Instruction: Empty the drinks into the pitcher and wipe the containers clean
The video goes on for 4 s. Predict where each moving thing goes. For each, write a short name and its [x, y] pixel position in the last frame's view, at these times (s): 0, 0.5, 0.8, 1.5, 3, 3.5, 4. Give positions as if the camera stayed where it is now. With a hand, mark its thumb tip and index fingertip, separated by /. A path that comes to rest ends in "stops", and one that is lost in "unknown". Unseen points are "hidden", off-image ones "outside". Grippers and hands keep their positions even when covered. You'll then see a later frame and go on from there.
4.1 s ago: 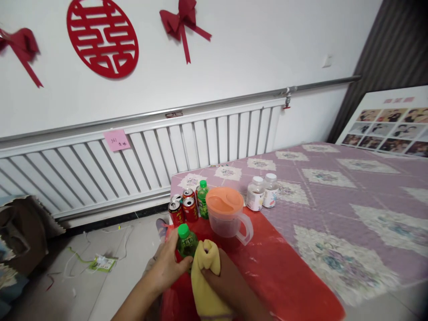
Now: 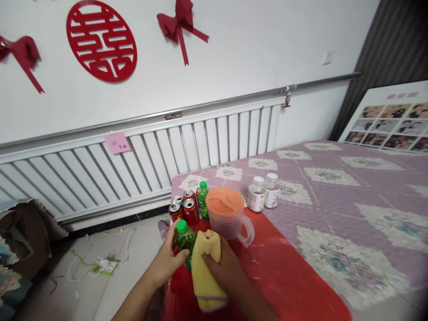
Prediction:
yellow cloth: [207, 268] [205, 275] [207, 267] [193, 263] [209, 275] [203, 263] [210, 266]
right hand: [206, 254]/[208, 234] [203, 259]/[203, 242] [206, 252]/[207, 234] [196, 268]/[188, 244] [208, 260]/[207, 251] [205, 255]/[203, 230] [208, 249]/[209, 230]

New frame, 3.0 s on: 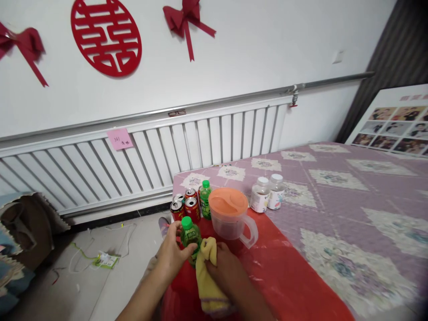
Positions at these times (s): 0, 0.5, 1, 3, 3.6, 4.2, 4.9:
green tea bottle: [191, 240] [188, 239] [192, 244] [182, 240] [182, 259] [189, 275] [180, 242]
yellow cloth: [210, 275] [205, 264] [212, 267] [203, 267] [224, 272] [238, 289] [257, 311]
left hand: [192, 243]/[184, 225] [193, 249]/[188, 222] [194, 251]/[188, 226] [193, 249]/[182, 223] [173, 255]/[168, 215] [155, 257]/[163, 214] [178, 236]/[167, 212]
right hand: [209, 260]/[209, 251] [207, 255]/[205, 230] [210, 249]/[211, 230] [202, 260]/[202, 232] [206, 243]/[198, 243] unknown

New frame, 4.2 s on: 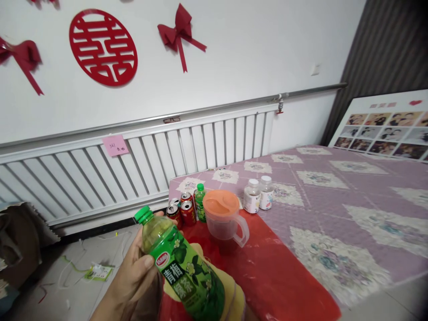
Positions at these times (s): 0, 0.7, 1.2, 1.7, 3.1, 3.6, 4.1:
green tea bottle: [184, 269] [176, 242] [189, 251] [190, 255] [191, 253] [218, 266] [313, 255]
yellow cloth: [228, 278] [244, 294] [238, 288] [236, 284] [251, 286] stops
left hand: [152, 253]/[159, 215] [173, 236]/[163, 215] [190, 247]/[180, 226] [192, 256]/[182, 232] [192, 260]/[188, 231] [173, 233]/[177, 226] [179, 232]/[182, 234]

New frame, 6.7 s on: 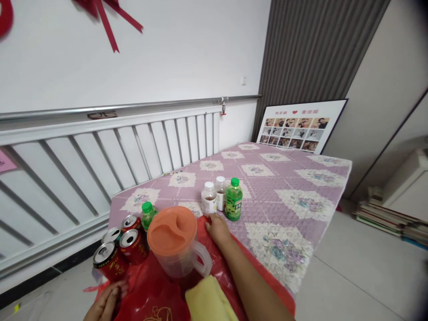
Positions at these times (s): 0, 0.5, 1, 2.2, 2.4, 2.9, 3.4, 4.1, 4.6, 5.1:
yellow cloth: [210, 302] [210, 302] outside [206, 311] [206, 317] outside outside [110, 310] outside outside
red scalloped plate: [155, 305] [155, 305] [155, 305] [166, 319] outside outside outside outside outside outside
right hand: [203, 219]/[205, 215] [225, 228]/[223, 230] [212, 316]/[212, 292] outside/[208, 291] outside/[207, 290] outside/[206, 296] outside/[135, 294] [114, 304]/[119, 272] outside outside

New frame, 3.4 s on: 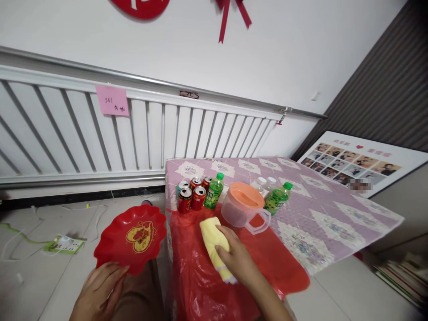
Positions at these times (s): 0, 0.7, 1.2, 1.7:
yellow cloth: [217, 247] [194, 228] [224, 277] [300, 305]
red scalloped plate: [132, 239] [121, 244] [152, 247] [208, 259]
left hand: [123, 280]/[127, 269] [110, 285]/[114, 273] [141, 289]/[146, 278] [200, 287]/[208, 288]
right hand: [221, 244]/[217, 226] [196, 226]/[195, 211] [228, 271]/[223, 248] [302, 298]/[298, 277]

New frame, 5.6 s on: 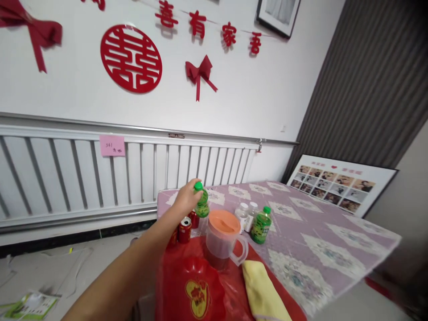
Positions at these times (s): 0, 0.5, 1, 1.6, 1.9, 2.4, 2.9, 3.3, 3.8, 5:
green tea bottle: [201, 202] [194, 270] [196, 284] [199, 278] [199, 273] [199, 270] [198, 278] stops
left hand: [201, 192]/[202, 182] [199, 250]/[206, 233] [199, 269]/[201, 262] [199, 266]/[204, 258] [200, 267]/[205, 257] [202, 264]/[206, 257] [200, 267]/[204, 260] [200, 267]/[203, 259] stops

